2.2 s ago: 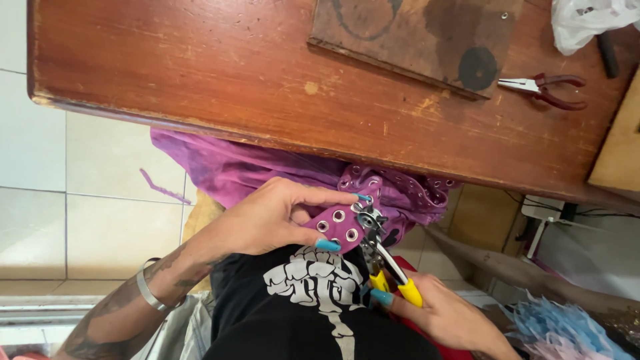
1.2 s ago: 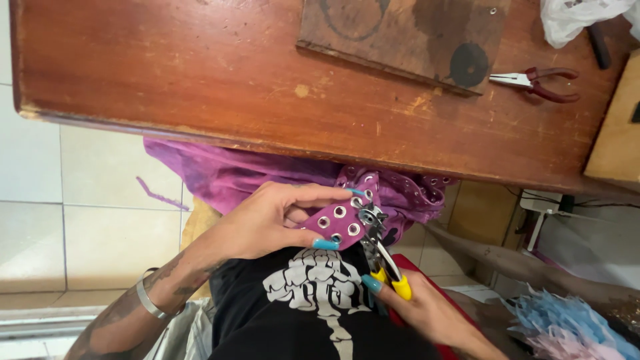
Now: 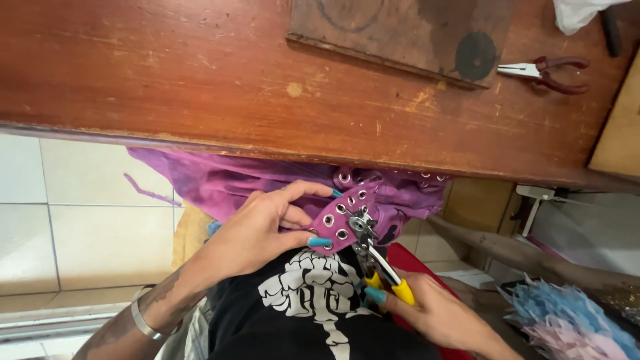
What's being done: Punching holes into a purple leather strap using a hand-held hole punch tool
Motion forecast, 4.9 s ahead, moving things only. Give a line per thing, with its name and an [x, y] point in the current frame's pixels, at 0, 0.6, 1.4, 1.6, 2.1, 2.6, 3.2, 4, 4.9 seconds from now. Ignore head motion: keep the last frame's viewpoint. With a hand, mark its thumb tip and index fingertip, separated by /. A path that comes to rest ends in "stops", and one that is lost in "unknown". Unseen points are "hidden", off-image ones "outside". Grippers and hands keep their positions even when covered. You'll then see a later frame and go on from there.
purple garment with eyelet strap: [338, 216] [333, 218] [328, 227] [327, 225] stops
left hand: [320, 241]/[332, 196] [310, 239]/[336, 197] [333, 249]/[356, 218] [326, 247]/[353, 214] [330, 246]/[351, 209] [325, 244]/[352, 209] [337, 239]/[348, 208] [320, 247]/[351, 217] [333, 245]/[349, 208]
right hand: [380, 295]/[389, 304] [375, 294]/[380, 299] [370, 296]/[377, 298] [372, 295]/[380, 297] [368, 290]/[384, 301] [370, 292]/[382, 301] [369, 292]/[392, 307] [372, 292]/[385, 300] [374, 291]/[376, 291]

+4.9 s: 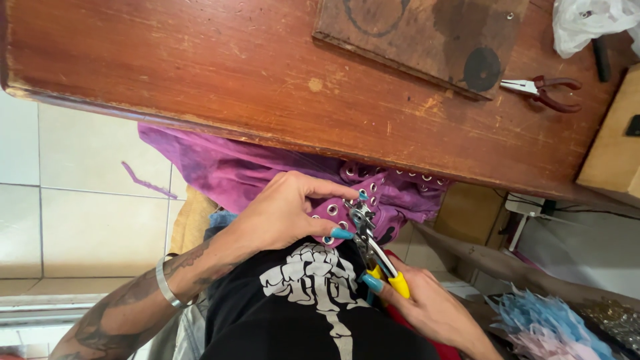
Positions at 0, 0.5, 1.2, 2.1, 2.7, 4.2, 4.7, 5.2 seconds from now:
yellow-handled hole punch pliers: [372, 246] [374, 246] [409, 245] [393, 259] [392, 250] [387, 252] [383, 251] [389, 261]
purple garment with eyelet strap: [336, 213] [341, 210] [375, 211] [381, 211] [366, 214] [357, 218] [364, 220] [358, 223]
left hand: [344, 233]/[361, 199] [345, 238]/[364, 194] [342, 251]/[350, 244] [364, 245]/[373, 219] [355, 249]/[367, 200] [358, 252]/[365, 211] [351, 259]/[364, 188] [333, 258]/[358, 208]
right hand: [377, 283]/[378, 284] [359, 278]/[380, 288] [395, 270]/[414, 285] [398, 288]/[389, 278] [396, 278]/[401, 280] [393, 282]/[391, 281] [375, 275]/[388, 286] [385, 292]/[394, 298]

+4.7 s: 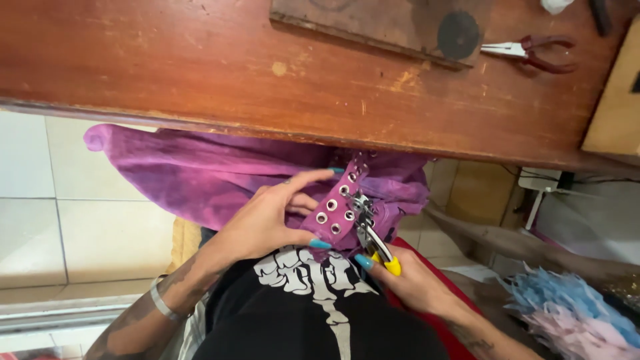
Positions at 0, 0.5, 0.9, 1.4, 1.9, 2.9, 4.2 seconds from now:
yellow-handled hole punch pliers: [372, 237] [376, 247] [370, 250] [365, 242] [368, 244] [364, 244] [372, 246]
purple garment with eyelet strap: [338, 205] [335, 208] [329, 210] [323, 211] [323, 214] [319, 214] [327, 213]
left hand: [326, 245]/[336, 172] [311, 246]/[334, 193] [303, 246]/[333, 199] [307, 246]/[332, 193] [322, 239]/[339, 204] [322, 242]/[337, 204] [299, 252]/[333, 198]
right hand: [365, 262]/[379, 273] [371, 278]/[383, 283] [380, 286]/[381, 282] [373, 273]/[373, 269] [374, 275]/[368, 266] [372, 272]/[372, 270] [380, 280]/[391, 290]

